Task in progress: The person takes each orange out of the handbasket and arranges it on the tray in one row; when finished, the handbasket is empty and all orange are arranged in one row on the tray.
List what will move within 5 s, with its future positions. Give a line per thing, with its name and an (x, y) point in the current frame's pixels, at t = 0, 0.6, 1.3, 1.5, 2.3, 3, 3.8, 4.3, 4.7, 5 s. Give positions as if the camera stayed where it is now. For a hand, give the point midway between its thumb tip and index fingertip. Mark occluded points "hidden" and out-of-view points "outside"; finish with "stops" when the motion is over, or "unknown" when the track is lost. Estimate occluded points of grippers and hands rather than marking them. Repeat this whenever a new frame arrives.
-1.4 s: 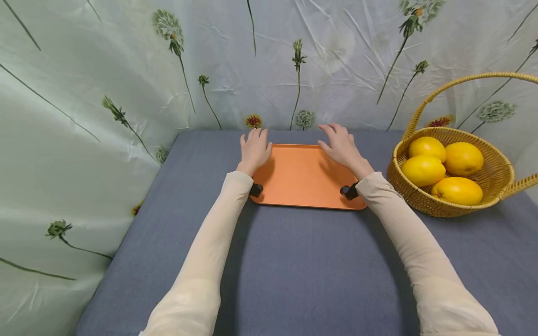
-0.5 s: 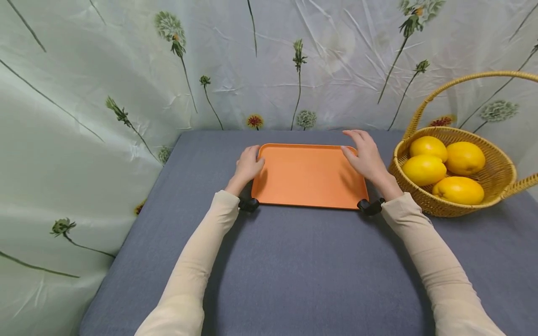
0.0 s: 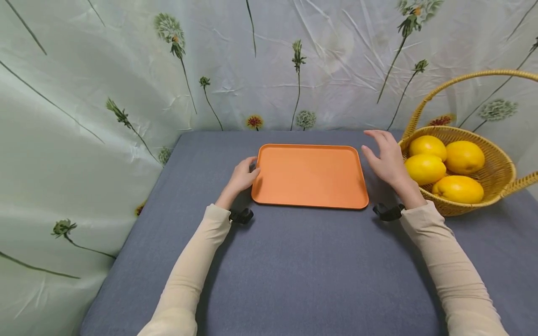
yellow-orange citrus fruit: (425, 169) (425, 169) (425, 169) (425, 169) (415, 164) (414, 162) (415, 159) (416, 157) (418, 153) (417, 151)
left hand: (256, 162) (256, 173) stops
right hand: (363, 139) (395, 141) (434, 152) (441, 156) (419, 157) (409, 158) (414, 156) (416, 154) (417, 149) (418, 147)

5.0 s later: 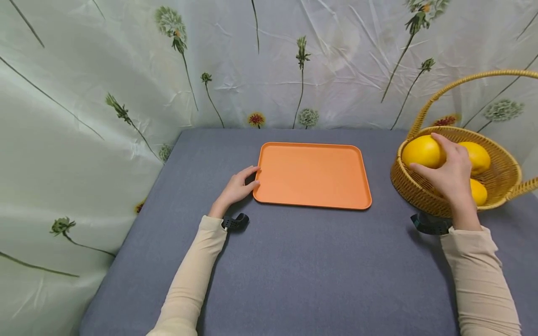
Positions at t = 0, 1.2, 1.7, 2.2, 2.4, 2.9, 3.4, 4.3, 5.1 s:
yellow-orange citrus fruit: (423, 152) (405, 148) (388, 152) (375, 154) (371, 154) (363, 151) (350, 151) (320, 156) (298, 158)
right hand: (423, 148) (405, 147) (387, 151) (373, 153) (369, 153) (361, 150) (348, 150) (317, 152) (294, 154)

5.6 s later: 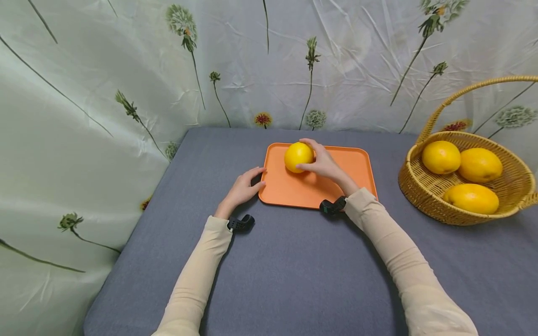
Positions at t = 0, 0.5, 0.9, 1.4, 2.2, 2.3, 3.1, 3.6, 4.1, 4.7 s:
yellow-orange citrus fruit: (299, 158) (296, 155) (285, 154) (278, 151) (276, 148) (276, 148) (278, 145) (284, 146) stops
right hand: (297, 153) (296, 150) (288, 149) (280, 147) (281, 144) (281, 143) (282, 142) (291, 143) (305, 147) (328, 152)

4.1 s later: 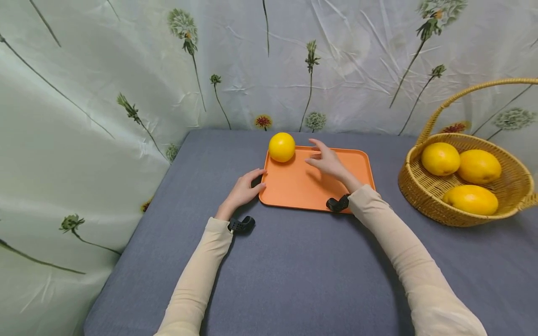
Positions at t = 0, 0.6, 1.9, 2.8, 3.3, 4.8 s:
right hand: (305, 149) (327, 154) (380, 161) (434, 168) (455, 174) (453, 190)

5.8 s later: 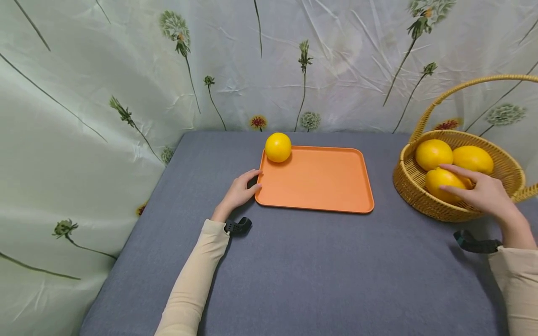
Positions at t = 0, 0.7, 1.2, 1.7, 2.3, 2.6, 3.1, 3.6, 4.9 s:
yellow-orange citrus fruit: (447, 185) (441, 176) (437, 168) (433, 163) (422, 159) (415, 157) (404, 153) (381, 152) (339, 150)
right hand: (442, 175) (444, 164) (442, 160) (438, 155) (430, 150) (422, 149) (411, 145) (387, 144) (341, 138)

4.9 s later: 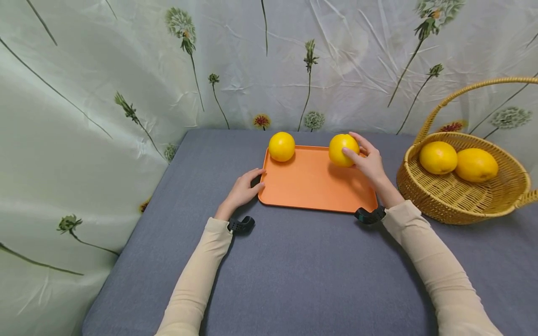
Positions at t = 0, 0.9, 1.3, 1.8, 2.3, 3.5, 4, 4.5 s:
yellow-orange citrus fruit: (344, 150) (326, 152) (320, 151) (316, 148) (308, 147) (302, 146) stops
right hand: (345, 139) (326, 140) (319, 138) (317, 138) (309, 137) (307, 137) (315, 137) (324, 138)

